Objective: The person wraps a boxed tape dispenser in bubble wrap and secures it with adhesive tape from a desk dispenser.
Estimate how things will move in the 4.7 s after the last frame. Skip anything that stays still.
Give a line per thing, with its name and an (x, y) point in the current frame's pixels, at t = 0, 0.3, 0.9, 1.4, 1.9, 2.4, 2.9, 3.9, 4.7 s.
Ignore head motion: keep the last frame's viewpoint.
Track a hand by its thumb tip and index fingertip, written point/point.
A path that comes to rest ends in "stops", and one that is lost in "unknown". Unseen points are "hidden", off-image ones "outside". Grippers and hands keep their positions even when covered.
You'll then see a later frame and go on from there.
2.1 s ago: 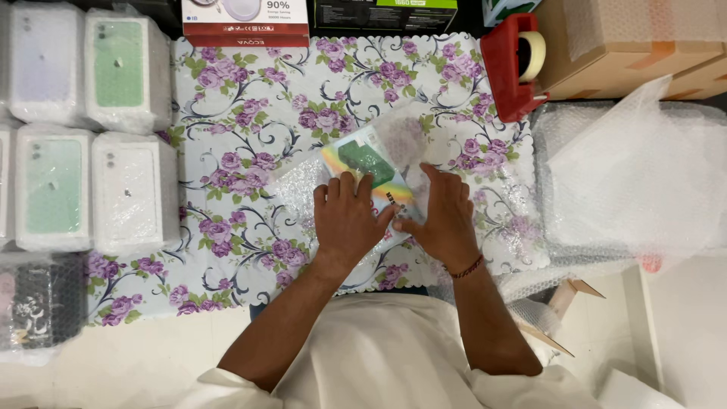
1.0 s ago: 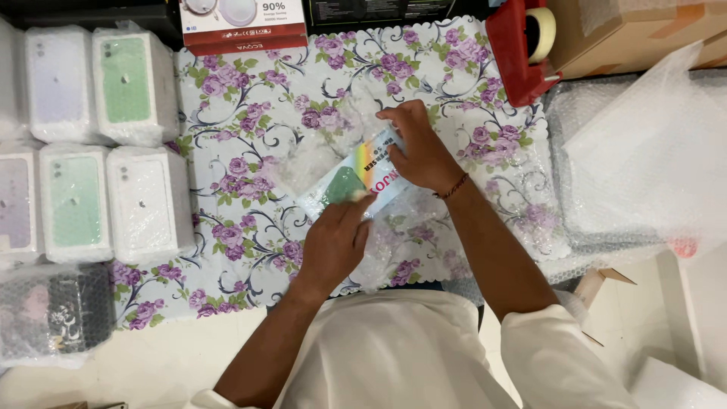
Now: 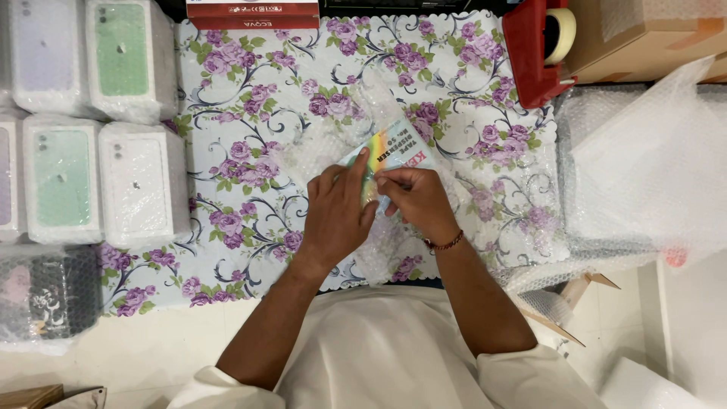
left hand: (373, 204)/(364, 151) (378, 202)/(371, 175) (376, 198)/(373, 178) (377, 198)/(373, 178) (381, 200)/(371, 177) (364, 203)/(371, 189) (336, 236)/(365, 230) (319, 220)/(337, 209) (308, 197)/(316, 196)
right hand: (381, 183)/(379, 177) (382, 185)/(375, 177) (382, 188)/(375, 173) (387, 184)/(382, 172) (382, 168)/(398, 168) (432, 149)/(436, 150) (444, 184)/(438, 172) (435, 192)/(413, 192) (455, 175)/(444, 176)

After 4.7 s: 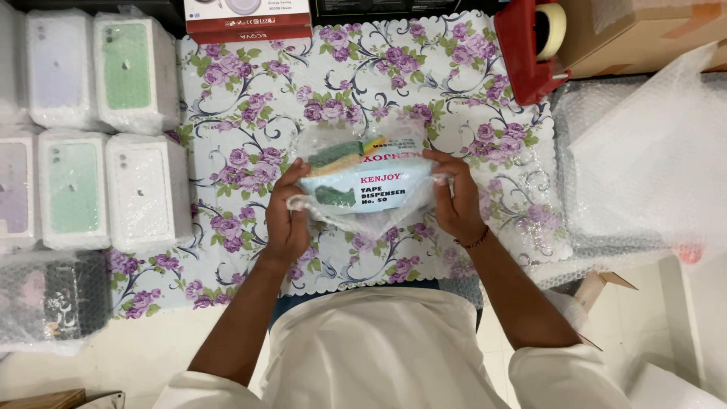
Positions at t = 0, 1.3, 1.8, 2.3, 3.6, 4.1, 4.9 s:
light blue Kenjoy tape dispenser box: (366, 178) (366, 172) (364, 164) (364, 169) (370, 162) (370, 162) (370, 153)
clear bubble wrap sheet: (366, 182) (365, 175) (364, 161) (363, 156) (369, 149) (367, 130) (369, 147)
left hand: (299, 200)/(307, 200) (346, 230)/(342, 184) (327, 196)/(354, 166) (336, 168)/(325, 143) (307, 119)/(304, 92) (323, 113)/(298, 113) (344, 137)/(336, 135)
right hand: (444, 175)/(434, 176) (394, 213)/(403, 170) (410, 188)/(384, 150) (374, 203)/(408, 119) (438, 98)/(432, 73) (416, 100)/(413, 107) (419, 104)/(419, 105)

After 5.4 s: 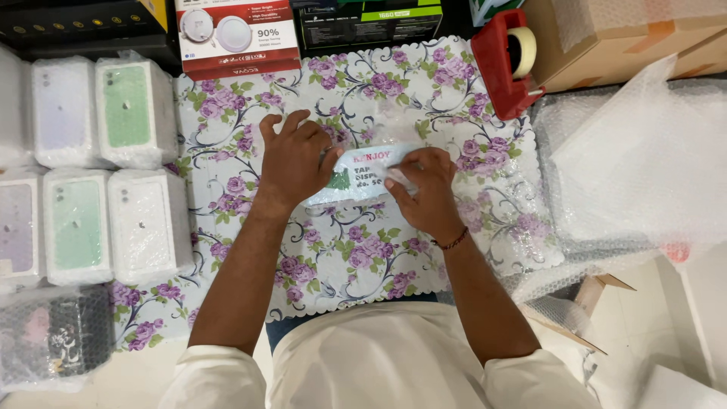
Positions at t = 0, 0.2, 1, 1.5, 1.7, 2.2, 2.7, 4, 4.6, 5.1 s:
clear bubble wrap sheet: (361, 167) (356, 166) (354, 165) (350, 165) (335, 167) (356, 164) (357, 162) (357, 162) (361, 158) (356, 147)
left hand: (336, 148)/(326, 149) (337, 147)/(322, 147) (344, 146)/(328, 143) (323, 146)/(298, 121) (272, 190)/(227, 185) (330, 187)/(330, 187) (322, 176)/(320, 171) (348, 202)/(354, 159) (328, 162)/(309, 133) (322, 199)/(288, 171)
right hand: (389, 177)/(391, 175) (395, 175)/(401, 187) (389, 180)/(404, 192) (392, 174)/(406, 192) (391, 172)/(405, 191) (391, 178)/(400, 193) (396, 168)/(403, 179) (395, 159)/(396, 161) (390, 153)/(411, 127) (400, 184)/(426, 154)

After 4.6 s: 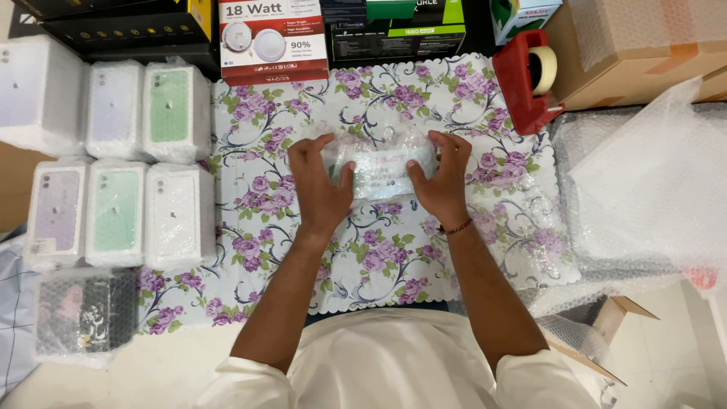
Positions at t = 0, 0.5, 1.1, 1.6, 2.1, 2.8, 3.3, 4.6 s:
light blue Kenjoy tape dispenser box: (381, 168) (377, 162) (372, 195) (373, 191) (374, 190) (370, 186) (374, 209) (379, 206)
clear bubble wrap sheet: (381, 162) (376, 151) (372, 200) (373, 203) (374, 204) (372, 195) (374, 209) (378, 208)
left hand: (348, 164)/(333, 136) (341, 199)/(310, 171) (345, 251)/(300, 199) (337, 191)/(342, 184) (342, 198)/(356, 171) (343, 128)/(344, 129) (328, 165)/(334, 172) (368, 205)/(363, 202)
right hand: (409, 159)/(429, 135) (417, 188)/(444, 161) (438, 224)/(438, 189) (424, 214)/(414, 195) (428, 202)/(412, 196) (423, 192)/(410, 198) (392, 192)/(412, 184) (381, 205)/(406, 176)

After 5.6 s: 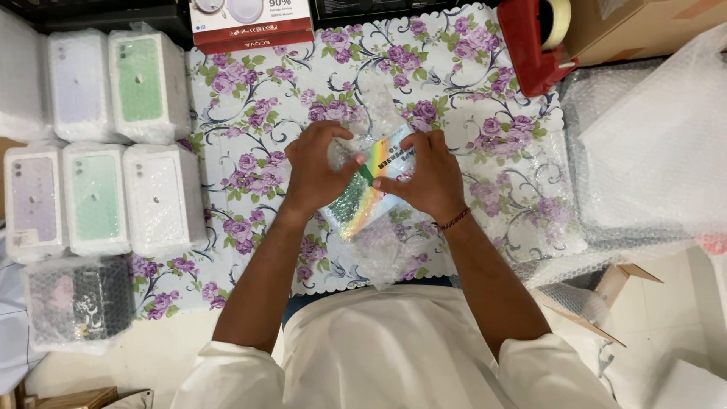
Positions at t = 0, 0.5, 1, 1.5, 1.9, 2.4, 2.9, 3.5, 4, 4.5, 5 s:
strip of clear adhesive tape: hidden hidden hidden hidden hidden hidden hidden (557, 72) (553, 93) (367, 191) (370, 190)
left hand: (362, 158)/(350, 140) (368, 202)/(363, 182) (378, 210)/(366, 181) (379, 209)/(366, 182) (379, 209)/(366, 181) (378, 208)/(365, 181) (378, 210)/(364, 181) (377, 208)/(364, 181) (378, 209)/(364, 176) (383, 213)/(360, 169) (381, 210)/(360, 177)
right hand: (375, 182)/(404, 148) (385, 175)/(406, 149) (574, 53)/(574, 59) (555, 55)/(559, 66) (573, 56)/(567, 66) (566, 69)/(575, 84) (571, 63)/(561, 78) (562, 75)/(559, 80) (540, 85)/(544, 83) (369, 189)/(366, 186) (373, 182)/(377, 182)

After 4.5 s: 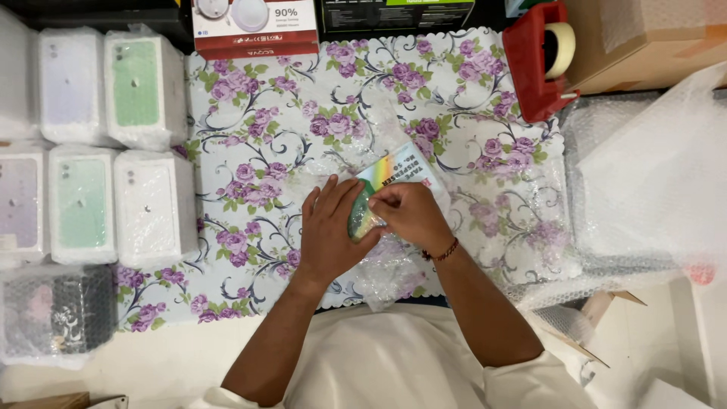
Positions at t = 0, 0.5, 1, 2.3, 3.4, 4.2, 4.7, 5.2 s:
light blue Kenjoy tape dispenser box: (383, 193) (381, 195) (380, 196) (373, 192) (374, 167) (377, 210) (375, 198) (374, 197)
clear bubble wrap sheet: (378, 201) (376, 203) (377, 204) (373, 206) (374, 176) (377, 216) (374, 201) (374, 200)
left hand: (384, 231)/(364, 185) (382, 228)/(363, 193) (382, 227)/(362, 192) (319, 247)/(320, 216) (312, 208)/(333, 202) (348, 273)/(333, 178) (345, 226)/(310, 181) (349, 222)/(315, 176)
right hand: (371, 206)/(368, 203) (375, 198)/(378, 198) (379, 197)/(401, 162) (455, 222)/(416, 192) (430, 196)/(421, 195) (433, 275)/(444, 204) (414, 239)/(422, 234) (416, 223)/(405, 201)

